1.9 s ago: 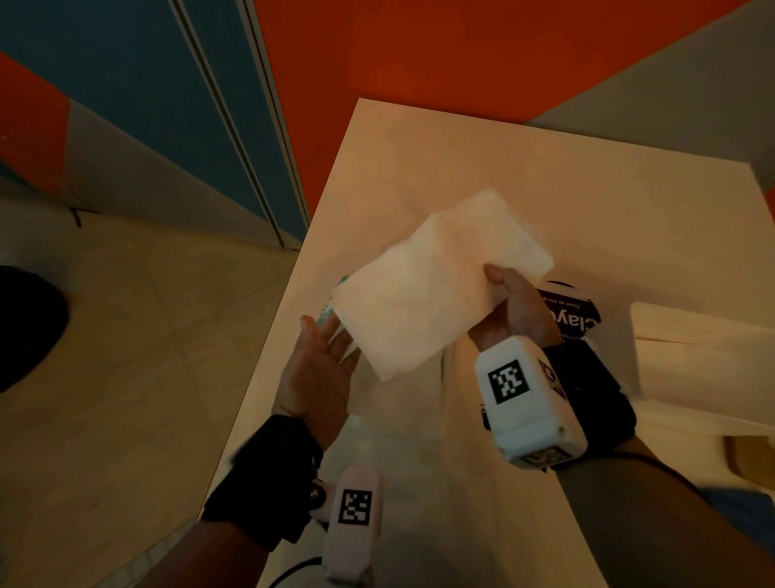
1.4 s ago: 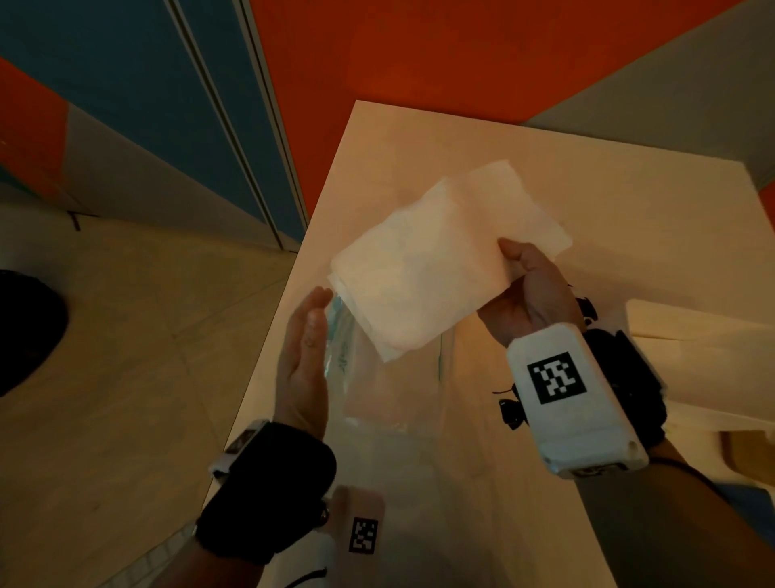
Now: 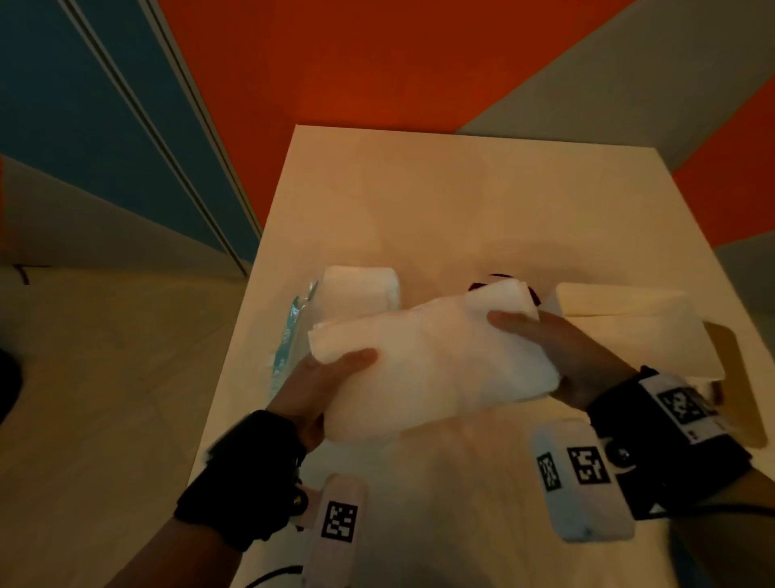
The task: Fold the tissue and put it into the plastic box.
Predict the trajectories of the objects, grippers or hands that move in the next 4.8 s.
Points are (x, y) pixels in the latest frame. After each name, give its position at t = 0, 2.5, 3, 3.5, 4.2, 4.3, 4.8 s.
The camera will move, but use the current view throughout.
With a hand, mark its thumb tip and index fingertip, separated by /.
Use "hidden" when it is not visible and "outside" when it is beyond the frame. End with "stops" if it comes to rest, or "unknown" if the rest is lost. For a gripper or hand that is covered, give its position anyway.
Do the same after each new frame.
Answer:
folded white tissue stack: (434, 361) hidden (620, 340) stops

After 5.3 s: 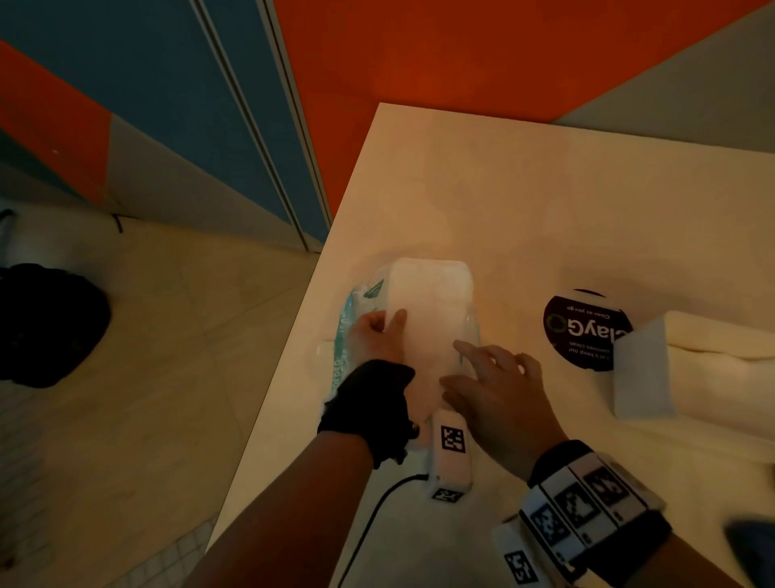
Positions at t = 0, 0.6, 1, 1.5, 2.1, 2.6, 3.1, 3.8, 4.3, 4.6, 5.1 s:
folded white tissue stack: (426, 330) (426, 330) (434, 332) (434, 336) (419, 329) (449, 318) (483, 329) (688, 408) (762, 387) (733, 386) (732, 388)
left hand: (400, 306)/(389, 313) (405, 341)/(393, 321) (407, 342)/(399, 318) (416, 340)/(420, 324) (414, 359)/(415, 314) (429, 340)/(410, 315) (430, 350)/(420, 314) (636, 387)/(649, 362) (727, 362)/(697, 306) (697, 366)/(691, 309) (764, 367)/(762, 325)
right hand: (451, 406)/(451, 406) (455, 423)/(461, 420) (442, 399)/(449, 402) (448, 362)/(447, 361) (422, 321)/(442, 280) (462, 302)/(472, 265) (582, 291)/(557, 260) outside outside outside outside

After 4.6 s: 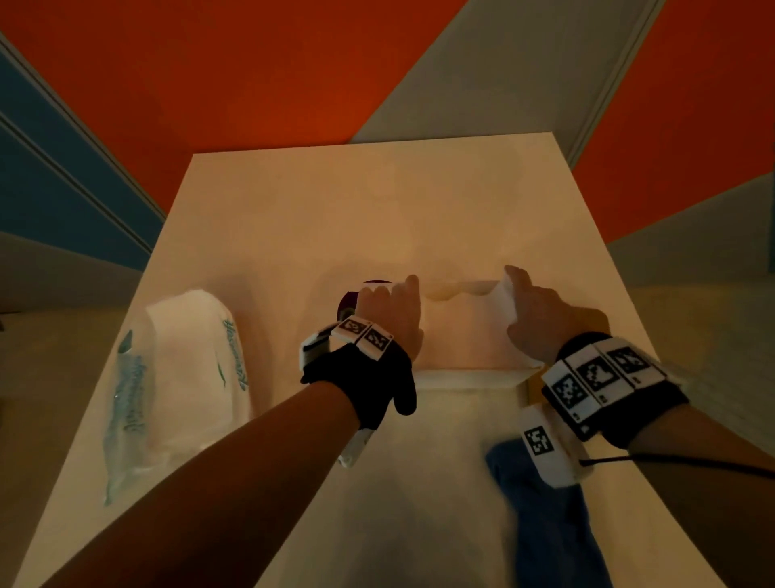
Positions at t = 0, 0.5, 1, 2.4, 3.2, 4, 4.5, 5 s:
folded white tissue stack: (191, 366) (191, 366) (191, 366) (191, 366) (153, 350) (232, 284) (255, 303) (352, 296)
left hand: (422, 324)/(411, 278) (442, 311)/(446, 278) (445, 309)/(417, 332) (193, 360)/(149, 335) (112, 372)/(125, 325) (120, 346)/(156, 336) (142, 357)/(179, 327) (245, 343)/(256, 326)
right hand: (514, 322)/(509, 265) (517, 302)/(499, 288) (509, 350)/(495, 349) (178, 432)/(195, 404) (142, 352)/(187, 311) (205, 282)/(242, 261) (249, 297)/(284, 259) (338, 301)/(360, 266)

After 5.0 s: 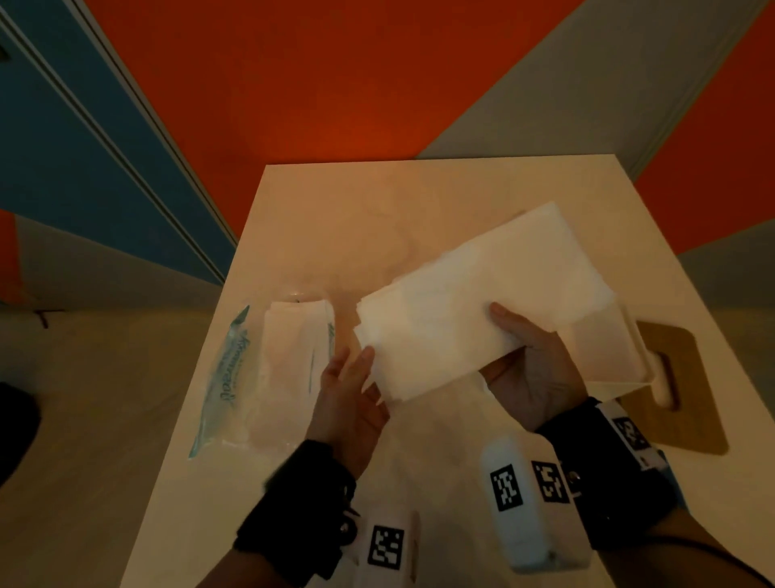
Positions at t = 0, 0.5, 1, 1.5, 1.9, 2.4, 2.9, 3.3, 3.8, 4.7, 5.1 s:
folded white tissue stack: (482, 303) (553, 308) (555, 318) (563, 338) stops
folded white tissue stack: (291, 370) (291, 370) (291, 370) (291, 370) (291, 370) (291, 370) (291, 370) (291, 370) (291, 370) (282, 349) (291, 357)
left hand: (379, 343)/(372, 329) (453, 326)/(466, 318) (474, 300)/(479, 301) (516, 317)/(508, 299) (515, 332)/(512, 290) (523, 364)/(509, 352) (379, 319)/(384, 310) (285, 376)/(256, 356) (276, 376)/(257, 351) (287, 376)/(284, 363) (276, 374)/(279, 350)
right hand: (492, 306)/(483, 275) (563, 323)/(568, 282) (618, 322)/(617, 293) (629, 332)/(592, 313) (614, 343)/(599, 333) (632, 402)/(624, 384) (541, 332)/(546, 354) (325, 411)/(302, 386) (297, 414)/(286, 394) (295, 412)/(288, 391) (300, 401)/(299, 375)

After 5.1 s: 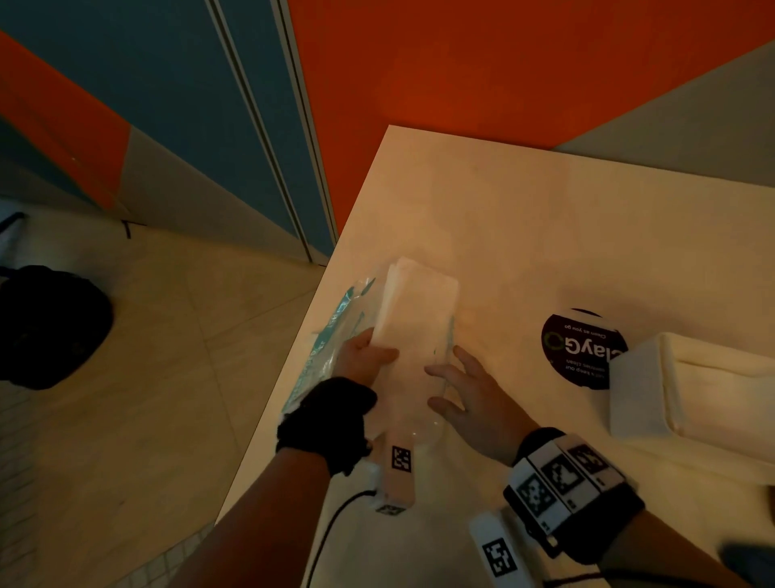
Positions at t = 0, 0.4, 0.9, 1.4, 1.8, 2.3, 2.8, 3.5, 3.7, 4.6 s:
folded white tissue stack: (412, 342) (391, 331) (405, 327) (417, 330) (443, 326) (502, 308) (601, 420) (758, 411) (753, 413) (734, 415)
left hand: (395, 357)/(399, 332) (379, 338)/(383, 303) (396, 345)/(404, 309) (377, 320)/(394, 301) (326, 287)/(400, 306) (437, 343)/(431, 305) (576, 443)/(540, 383) (700, 381)/(710, 309) (694, 393)/(710, 327) (686, 411)/(668, 382)
right hand: (425, 395)/(421, 365) (436, 335)/(472, 293) (420, 321)/(421, 294) (431, 311)/(427, 276) (466, 301)/(461, 267) (558, 302)/(549, 265) (662, 404)/(673, 369) outside outside outside

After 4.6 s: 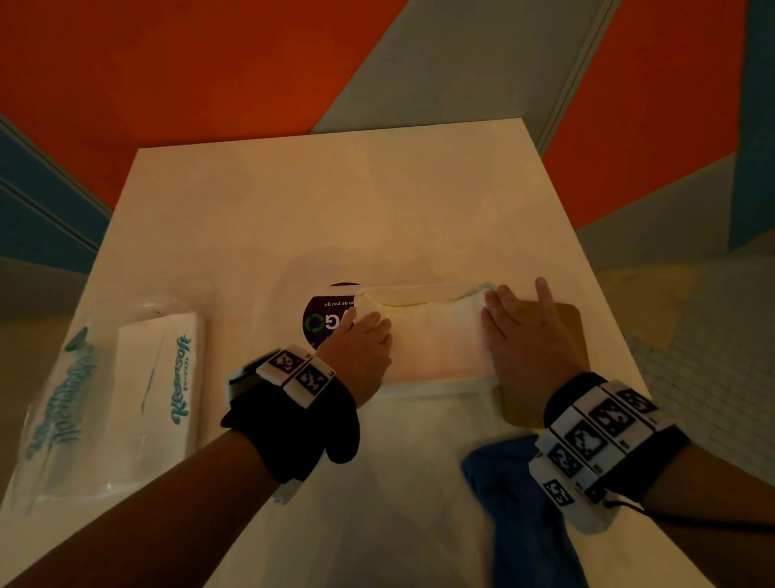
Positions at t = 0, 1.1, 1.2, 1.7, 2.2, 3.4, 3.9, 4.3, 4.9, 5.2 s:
folded white tissue stack: (436, 342) (447, 338) (451, 336) (460, 338) (457, 329) (448, 329) (437, 331) stops
left hand: (390, 355)/(390, 330) (402, 335)/(415, 314) (417, 329)/(430, 298) (463, 302)/(458, 298) (482, 355)/(469, 308) (458, 332)/(460, 333) (475, 324)/(474, 323) (484, 337)/(480, 329) (480, 334)/(478, 333) (447, 324)/(451, 323)
right hand: (492, 338)/(487, 301) (490, 295)/(497, 300) (492, 295)/(496, 300) (486, 312)/(491, 308) (481, 297)/(485, 327) (476, 299)/(488, 336) (486, 319)/(473, 311) (489, 326)/(474, 310) (480, 331)/(472, 320) (490, 354)/(497, 327)

